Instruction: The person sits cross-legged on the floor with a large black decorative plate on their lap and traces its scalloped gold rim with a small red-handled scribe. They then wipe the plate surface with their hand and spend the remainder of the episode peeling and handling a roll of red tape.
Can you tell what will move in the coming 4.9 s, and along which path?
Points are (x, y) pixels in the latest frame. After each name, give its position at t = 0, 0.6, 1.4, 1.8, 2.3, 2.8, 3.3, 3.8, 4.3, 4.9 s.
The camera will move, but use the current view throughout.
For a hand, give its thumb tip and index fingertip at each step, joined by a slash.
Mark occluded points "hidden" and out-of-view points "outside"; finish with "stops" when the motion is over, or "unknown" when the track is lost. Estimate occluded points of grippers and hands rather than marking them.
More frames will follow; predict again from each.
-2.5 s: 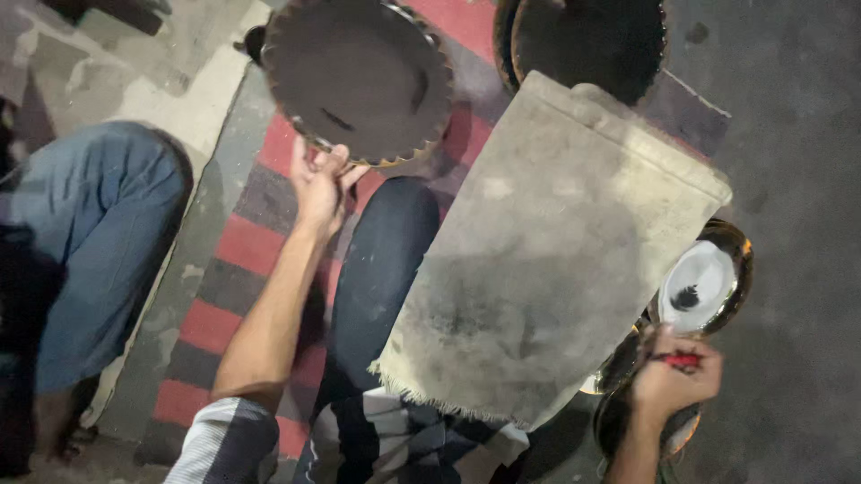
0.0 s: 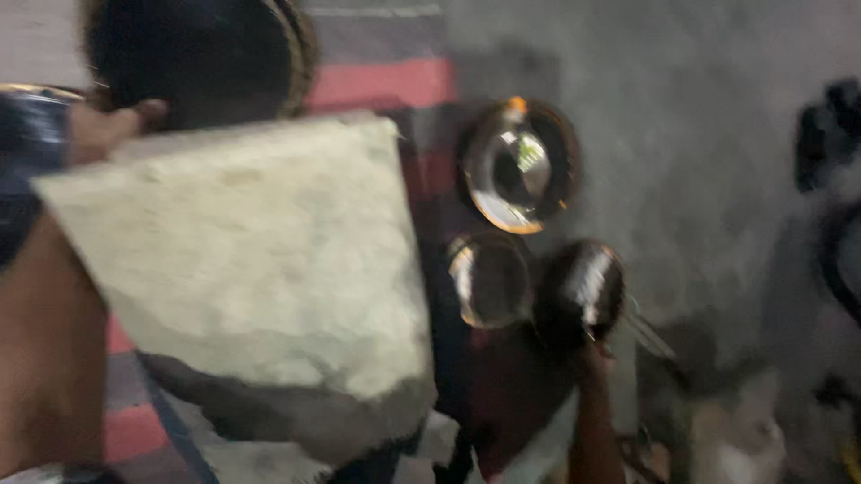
black plate with fine scalloped gold rim: (579, 296) (615, 290) (330, 351) (281, 310) (286, 303) (283, 310) (279, 308) (279, 308) (303, 271) (333, 256)
black plate with fine scalloped gold rim: (195, 56) (161, 56) stops
red-handled scribe: hidden hidden (543, 248) (417, 133) (460, 176) (520, 295) (529, 325) (372, 338) (255, 303) (457, 239)
left hand: (155, 104)/(118, 81) (155, 345)/(117, 317) (169, 350)/(84, 335) (315, 317)/(241, 236) (356, 268)/(305, 174) (368, 357)/(369, 276) (453, 473)/(471, 415) outside/(394, 458) (142, 324)/(146, 271) (303, 295)/(219, 226)
right hand: (594, 340)/(596, 336) (647, 295)/(648, 300) (463, 195)/(517, 220) (352, 132)/(395, 147) (422, 156)/(448, 170) (499, 270)/(514, 281) (505, 300)/(516, 305) (317, 344)/(343, 322) (222, 314)/(210, 278) (431, 210)/(450, 224)

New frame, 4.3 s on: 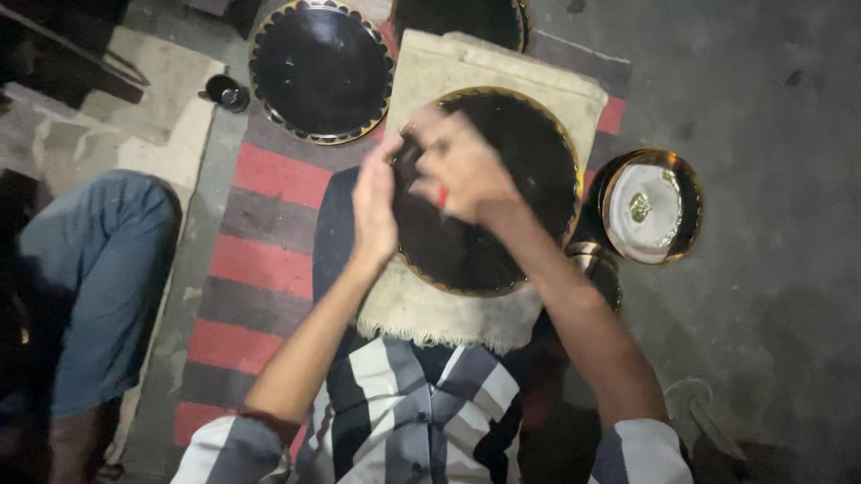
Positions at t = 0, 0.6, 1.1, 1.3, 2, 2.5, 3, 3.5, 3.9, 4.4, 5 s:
black plate with fine scalloped gold rim: (484, 191) (503, 193) (489, 191) stops
red-handled scribe: (443, 198) (600, 223) (607, 230) (599, 230) (617, 333) hidden hidden hidden hidden hidden hidden
left hand: (389, 167)/(398, 140) (483, 202)/(465, 127) (512, 298)/(536, 227) (476, 229)/(467, 150) (566, 210)/(574, 128) (489, 387)/(507, 365) (320, 351)/(296, 314) (315, 358)/(297, 336) (308, 331)/(295, 329) (306, 283)/(294, 269) (330, 307)/(307, 285)
right hand: (418, 195)/(426, 166) (589, 193)/(599, 209) (603, 203)/(599, 220) (589, 204)/(590, 220) (616, 302)/(618, 314) (531, 376)/(549, 365) (523, 367)/(550, 336) (520, 398)/(522, 389) (534, 433)/(549, 429) (524, 412)/(550, 404) (546, 347)/(544, 340)

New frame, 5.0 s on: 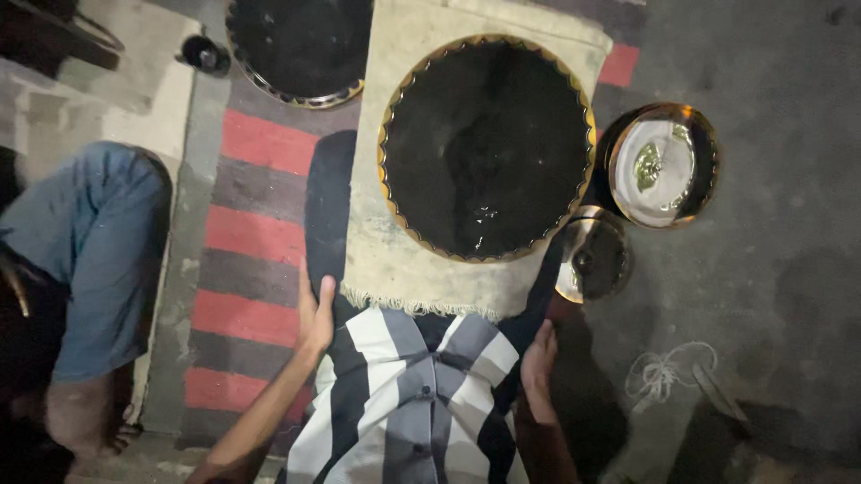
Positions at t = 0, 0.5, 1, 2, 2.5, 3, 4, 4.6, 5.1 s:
black plate with fine scalloped gold rim: (487, 148) (487, 148) (470, 168) (478, 153) (481, 153) (486, 158) (520, 213) (495, 182) (480, 159)
left hand: (327, 276)/(305, 254) (336, 227)/(305, 194) (319, 164)/(308, 144) (484, 239)/(474, 172) (489, 233)/(475, 169) (272, 123)/(263, 113) outside (347, 151)/(327, 117) (306, 237)/(304, 228)
right hand: (548, 312)/(547, 304) (506, 288)/(552, 255) (545, 232)/(548, 224) (566, 204)/(555, 192) (530, 201)/(536, 182) (568, 202)/(556, 202) (560, 252)/(566, 239) (606, 209)/(589, 198) (564, 192)/(562, 188)

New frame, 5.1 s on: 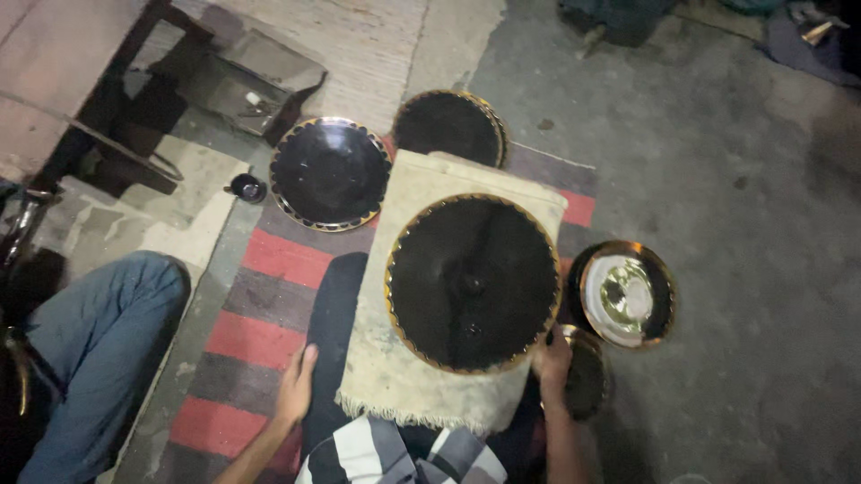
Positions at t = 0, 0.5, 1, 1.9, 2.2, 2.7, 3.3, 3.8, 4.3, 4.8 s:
left hand: (313, 345)/(309, 337) (320, 334)/(306, 318) (370, 265)/(368, 246) (379, 323)/(377, 262) (378, 320)/(400, 229) (381, 330)/(406, 219) (379, 324)/(384, 267) (399, 384)/(396, 342) (417, 344)/(386, 280) (421, 295)/(381, 235)
right hand: (545, 314)/(544, 310) (549, 388)/(543, 380) (530, 394)/(544, 376) (538, 354)/(561, 318) (538, 354)/(567, 278) (528, 363)/(565, 267) (517, 370)/(566, 283) (498, 377)/(556, 321) (516, 358)/(552, 320) (522, 355)/(551, 326)

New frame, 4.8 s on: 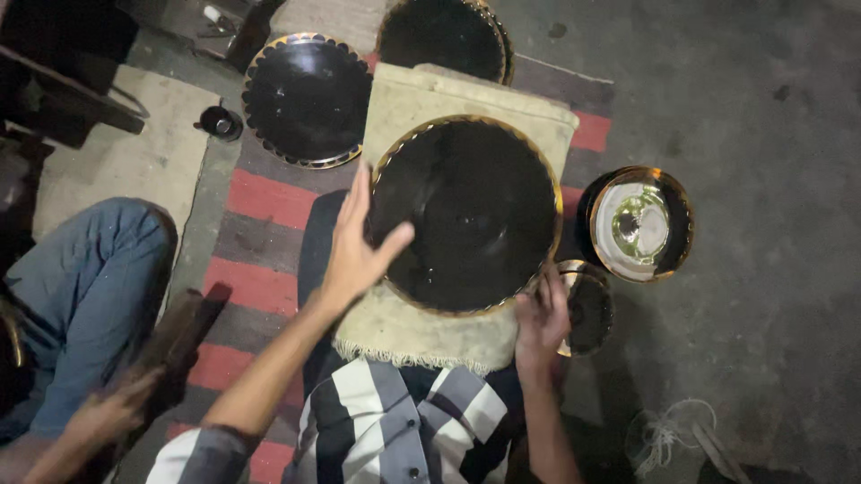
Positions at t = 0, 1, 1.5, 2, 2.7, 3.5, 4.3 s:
black plate with fine scalloped gold rim: (441, 38) (441, 38) (441, 38) (441, 38) (441, 38) (450, 56) (447, 52)
left hand: (410, 231)/(363, 166) (413, 181)/(394, 135) (405, 189)/(384, 145) (405, 209)/(373, 151) (320, 184)/(317, 170) (401, 91)/(391, 76) (400, 45)/(387, 38)
right hand: (522, 290)/(555, 260) (544, 237)/(561, 216) (549, 237)/(563, 216) (527, 335)/(539, 321) (593, 350)/(578, 358) (528, 344)/(523, 350) (535, 349)/(529, 357)

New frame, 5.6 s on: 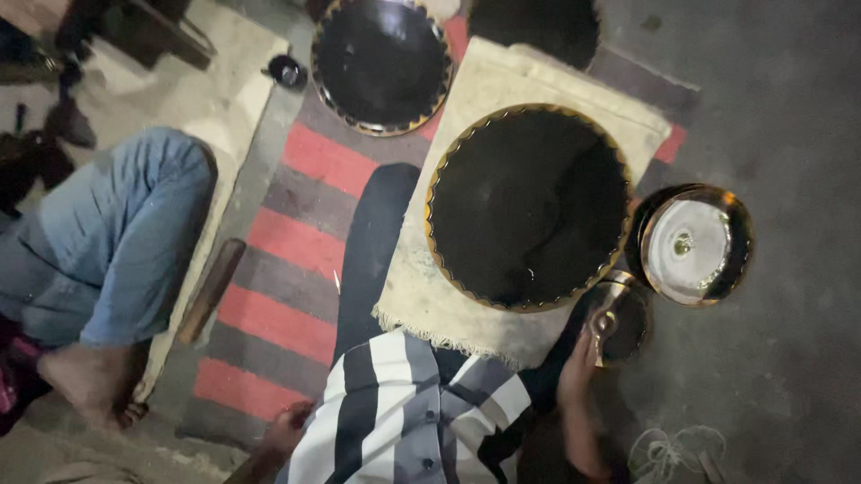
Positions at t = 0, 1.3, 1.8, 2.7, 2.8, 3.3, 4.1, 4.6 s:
red-handled scribe: hidden hidden hidden (617, 422) (617, 421) (571, 328) (501, 324) (495, 307)
roll of red tape: hidden hidden hidden (343, 307) (402, 335) (432, 329) (454, 326) (457, 329)
left hand: (329, 405)/(328, 401) (337, 308)/(316, 314) (333, 273)/(330, 275) (367, 298)/(362, 287) (414, 334)/(418, 316) (423, 299)/(437, 304) (469, 368)/(466, 300) (459, 358)/(463, 303)
right hand: (587, 328)/(589, 311) (519, 474)/(516, 473) (524, 444)/(525, 452) (620, 416)/(626, 416) (626, 423)/(632, 405) (625, 326)/(602, 314) (478, 339)/(474, 339) (473, 316)/(465, 327)

